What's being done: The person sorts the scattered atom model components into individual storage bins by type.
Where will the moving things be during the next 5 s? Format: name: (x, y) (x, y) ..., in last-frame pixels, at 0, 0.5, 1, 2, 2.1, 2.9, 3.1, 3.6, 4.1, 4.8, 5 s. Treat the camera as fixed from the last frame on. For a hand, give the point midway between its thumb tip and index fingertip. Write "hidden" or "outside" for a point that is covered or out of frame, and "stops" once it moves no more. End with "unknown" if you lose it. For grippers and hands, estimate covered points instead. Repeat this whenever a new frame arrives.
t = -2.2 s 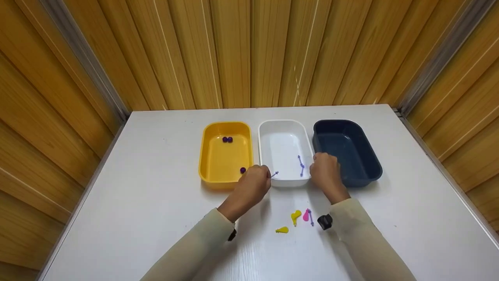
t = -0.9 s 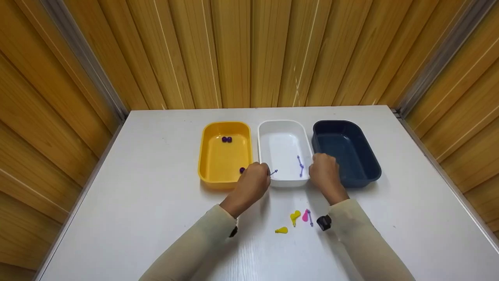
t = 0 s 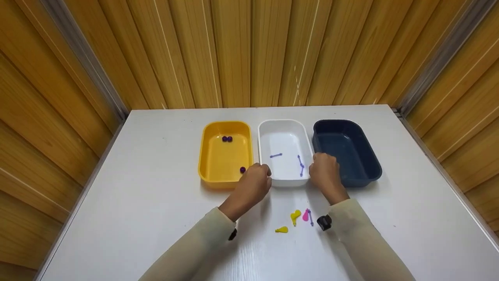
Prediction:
left hand: (274, 179) (276, 187) (286, 203) (310, 220) (312, 221) (314, 222) (313, 222) (311, 220) (314, 222) (305, 220) (303, 218)

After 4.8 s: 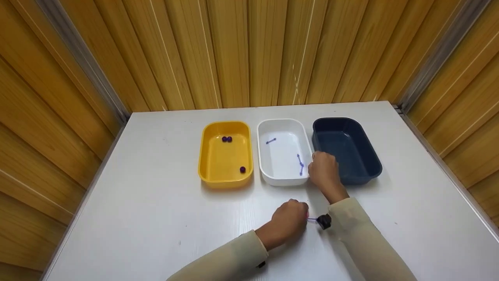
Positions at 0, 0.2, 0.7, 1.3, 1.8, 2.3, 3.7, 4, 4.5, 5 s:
purple bond stick: (312, 219) (309, 217) (302, 213) (294, 200) (287, 183) (280, 172) (278, 140) stops
left hand: (306, 218) (303, 217) (297, 216) (293, 203) (285, 186) (282, 176) (284, 187) (282, 201) (282, 216) (279, 226)
right hand: (320, 167) (319, 167) (320, 167) (320, 166) (319, 167) (320, 166) (319, 166) (318, 162) (327, 159) (339, 157)

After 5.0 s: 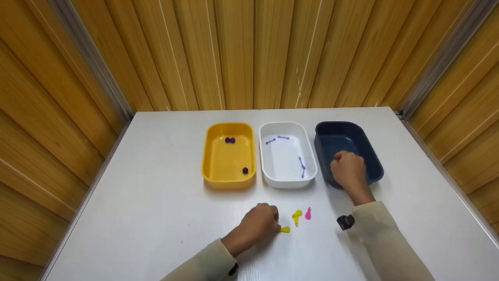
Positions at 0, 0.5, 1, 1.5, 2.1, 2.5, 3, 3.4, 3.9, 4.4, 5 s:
yellow teardrop orbital piece: (285, 229) (285, 229) (285, 229) (286, 230) (287, 230) (288, 231) (289, 227) (293, 218) (304, 205) (310, 200) (317, 191)
left hand: (280, 227) (283, 230) (283, 232) (285, 234) (286, 232) (288, 232) (287, 229) (289, 220) (301, 208) (308, 204) (316, 193)
right hand: (341, 161) (355, 162) (369, 166) (380, 170) (389, 172) stops

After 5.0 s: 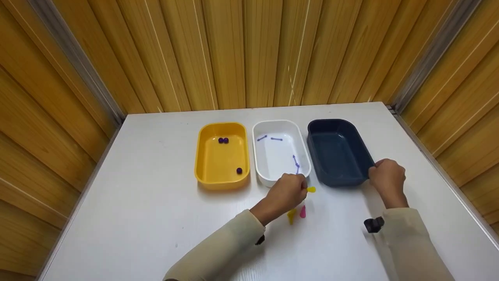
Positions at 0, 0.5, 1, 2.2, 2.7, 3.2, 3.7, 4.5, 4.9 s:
yellow teardrop orbital piece: (311, 190) (317, 184) (319, 182) (324, 175) (328, 173) (329, 174) stops
left hand: (310, 191) (317, 187) (318, 185) (325, 178) (328, 175) (330, 175) (330, 177) (310, 189) (298, 201)

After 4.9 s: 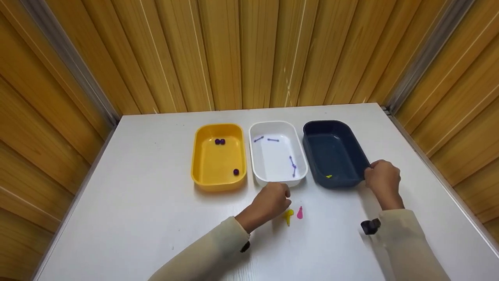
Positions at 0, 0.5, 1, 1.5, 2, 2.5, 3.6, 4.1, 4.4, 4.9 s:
yellow teardrop orbital piece: (290, 212) (290, 212) (290, 212) (290, 212) (290, 212) (292, 214) (293, 214) (297, 207) (302, 204) (307, 198)
left hand: (295, 202) (287, 214) (283, 221) (283, 221) (284, 218) (288, 217) (290, 214) (294, 209) (298, 207) (304, 201)

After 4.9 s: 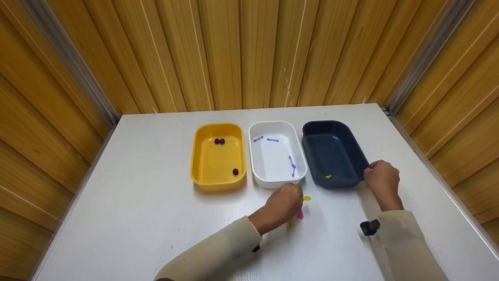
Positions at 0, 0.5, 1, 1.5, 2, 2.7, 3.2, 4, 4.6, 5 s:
yellow teardrop orbital piece: (306, 198) (312, 193) (318, 189) (320, 186) (323, 183) (324, 178) stops
left hand: (303, 201) (307, 194) (314, 191) (316, 188) (320, 185) (320, 181) (322, 179) (325, 176) (324, 177) (320, 182)

